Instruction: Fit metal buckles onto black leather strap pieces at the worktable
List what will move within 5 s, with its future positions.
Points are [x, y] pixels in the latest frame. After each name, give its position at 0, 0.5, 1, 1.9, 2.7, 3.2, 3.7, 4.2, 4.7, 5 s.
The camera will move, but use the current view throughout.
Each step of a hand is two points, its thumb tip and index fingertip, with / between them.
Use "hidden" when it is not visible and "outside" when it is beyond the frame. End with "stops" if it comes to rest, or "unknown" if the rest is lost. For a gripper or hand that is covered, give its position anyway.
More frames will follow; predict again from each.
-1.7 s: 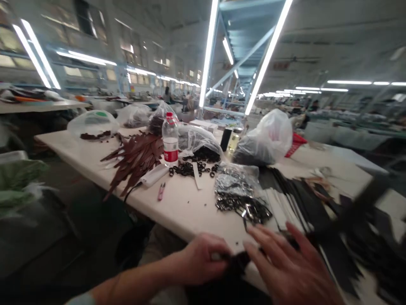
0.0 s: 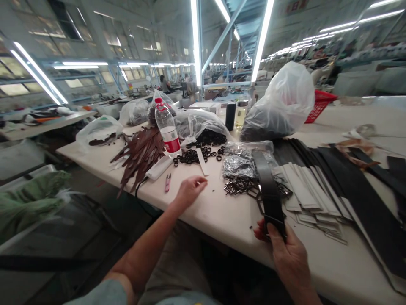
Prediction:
black leather strap: [269, 193] [269, 191] [260, 193] [271, 195] [270, 191] [272, 192] [270, 190] [270, 193] [258, 199] [257, 194]
metal buckle: [275, 229] [273, 227] [264, 227] [272, 226] [270, 221] [272, 223] [274, 224] [272, 228] [270, 232] [268, 226]
small black keeper loop: hidden [179, 160] [240, 198] [248, 209] [265, 205] [275, 217] [274, 220] [267, 225] [265, 220] [263, 215]
left hand: [204, 183]/[206, 184] [183, 167]/[182, 168] [239, 193]/[236, 196] [254, 211]/[255, 208] [263, 208]/[264, 200] [273, 218]/[267, 213] [274, 225]/[270, 219] [266, 229]/[270, 228] [248, 190]/[257, 198] [263, 204]/[270, 208]
right hand: [268, 222]/[263, 222] [268, 223]/[261, 222] [260, 225]/[255, 232] [268, 224]/[261, 230] [267, 221]/[261, 225] [266, 221]/[259, 224] [269, 223]/[259, 226] [263, 228]/[261, 230] [266, 228]/[261, 235] [260, 222]/[257, 222]

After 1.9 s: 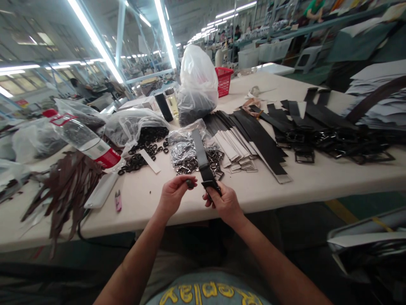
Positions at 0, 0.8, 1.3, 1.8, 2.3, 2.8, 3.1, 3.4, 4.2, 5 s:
black leather strap: [204, 163] [203, 160] [203, 160] [202, 159] [203, 162] [197, 171] [195, 167] [193, 168] [190, 171] [190, 173]
metal buckle: [211, 186] [208, 183] [210, 184] [211, 184] [212, 188] [210, 192] [210, 188] [210, 187] [214, 197] [211, 195]
small black keeper loop: [190, 184] [201, 173] [208, 178] [209, 182] [208, 187] [205, 185] [204, 181] [203, 181] hidden hidden
left hand: [193, 183]/[195, 179] [199, 177]/[199, 170] [206, 181]/[204, 178] [209, 185]/[207, 182] [207, 191]/[210, 189] [188, 168]/[197, 170] [200, 173]/[207, 173] [199, 175]/[206, 174] [215, 189]/[216, 181] [202, 186]/[213, 179]
right hand: [206, 186]/[207, 193] [206, 184]/[205, 190] [205, 185]/[204, 190] [206, 186]/[205, 191] [205, 192]/[206, 194] [206, 191]/[207, 197] [203, 188]/[203, 189] [203, 188]/[204, 190] [216, 185]/[208, 197] [213, 183]/[209, 195]

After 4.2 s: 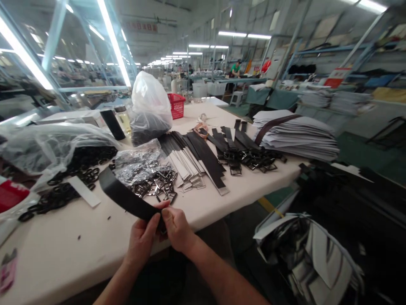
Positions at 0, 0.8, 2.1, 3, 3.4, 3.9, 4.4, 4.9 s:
black leather strap: [132, 200] [137, 199] [223, 137] [224, 143] stops
metal buckle: [162, 223] [161, 219] hidden [233, 171] stops
black leather strap: hidden hidden [202, 159] [197, 150] [157, 176] [159, 208] [147, 230] [152, 232]
left hand: [161, 214]/[165, 205] [147, 214]/[162, 202] [165, 220]/[172, 214] [166, 221]/[173, 217] [145, 203]/[162, 198] [114, 208]/[122, 202] [145, 230]/[150, 227] [150, 236]/[150, 220]
right hand: [162, 209]/[156, 224] [158, 208]/[157, 221] [220, 146]/[223, 145] [206, 156]/[204, 157] [186, 185]/[179, 181] [187, 209]/[179, 207] [151, 235]/[152, 220] [160, 234]/[160, 236]

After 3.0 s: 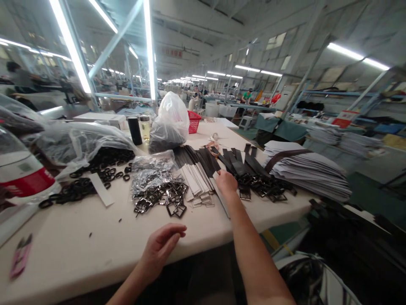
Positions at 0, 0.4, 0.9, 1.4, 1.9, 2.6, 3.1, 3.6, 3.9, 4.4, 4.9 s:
black leather strap: [211, 168] [178, 187] [175, 219] [162, 240] [165, 243] [189, 222] [193, 217] [194, 217] [191, 223] [177, 232] [177, 247]
small black keeper loop: hidden hidden hidden hidden hidden hidden hidden [128, 172] [141, 198] [166, 223] [170, 242]
left hand: [179, 235]/[185, 231] [164, 212]/[176, 209] [134, 211]/[140, 206] [161, 240]/[163, 237] [164, 247]/[164, 230] [164, 256]/[178, 263] [126, 181]/[128, 181] [133, 176]/[130, 178] [141, 192]/[142, 197] [166, 230]/[161, 228] [172, 248]/[174, 237]
right hand: [219, 175]/[217, 175] [204, 201]/[197, 196] [202, 225]/[194, 222] [165, 246]/[167, 230] [171, 246]/[171, 249] [192, 225]/[193, 226] [195, 221]/[198, 223] [195, 221]/[198, 223] [191, 228]/[193, 233] [179, 239]/[183, 247] [177, 251]/[181, 257]

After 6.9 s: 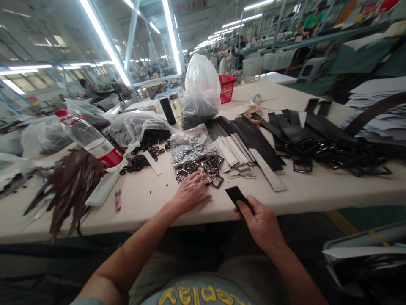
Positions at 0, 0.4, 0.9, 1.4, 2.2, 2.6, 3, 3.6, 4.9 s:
black leather strap: [238, 197] [234, 198] [226, 202] [218, 207] [205, 213] [211, 211] [207, 205] [206, 198] [210, 213]
metal buckle: [206, 179] [189, 193] [185, 197] [181, 200] [202, 202] [211, 207] [206, 204] [214, 210] [207, 210]
left hand: [210, 195]/[211, 183] [183, 203]/[188, 197] [188, 217]/[191, 204] [181, 202]/[183, 203] [199, 194]/[197, 198] [208, 208]/[205, 212] [203, 200]/[201, 204] [212, 204]/[197, 181] [200, 226]/[211, 200]
right hand: [238, 201]/[238, 209] [235, 201]/[235, 208] [227, 205]/[228, 213] [220, 211]/[221, 219] [211, 217]/[210, 225] [214, 214]/[212, 222] [218, 217]/[215, 224] [215, 214]/[214, 222] unknown

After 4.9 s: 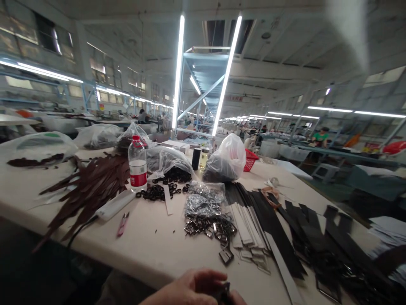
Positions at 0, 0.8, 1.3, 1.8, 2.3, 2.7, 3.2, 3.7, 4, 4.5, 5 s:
black leather strap: [223, 295] [213, 254] [208, 235] [220, 236] [223, 235] [223, 230] [223, 229] [223, 228] [222, 229] [222, 229] [222, 223]
small black keeper loop: hidden hidden [207, 240] [219, 250] [222, 247] [224, 238] [225, 236] stops
metal buckle: [225, 290] [211, 275] [204, 267] [219, 282] [222, 274] [227, 264] [230, 263] [229, 265] [228, 264] [224, 258] [225, 257]
small black keeper loop: hidden hidden hidden hidden hidden hidden hidden [154, 192] [168, 199] [201, 228] [219, 248]
left hand: outside/[224, 277] outside [207, 277]/[209, 280] [222, 289]/[222, 293] [227, 288]/[225, 291] [223, 281]/[224, 279] [160, 203]/[161, 201] [155, 199]/[156, 198] [168, 202]/[167, 197] [202, 226]/[200, 223] [220, 245]/[218, 247]

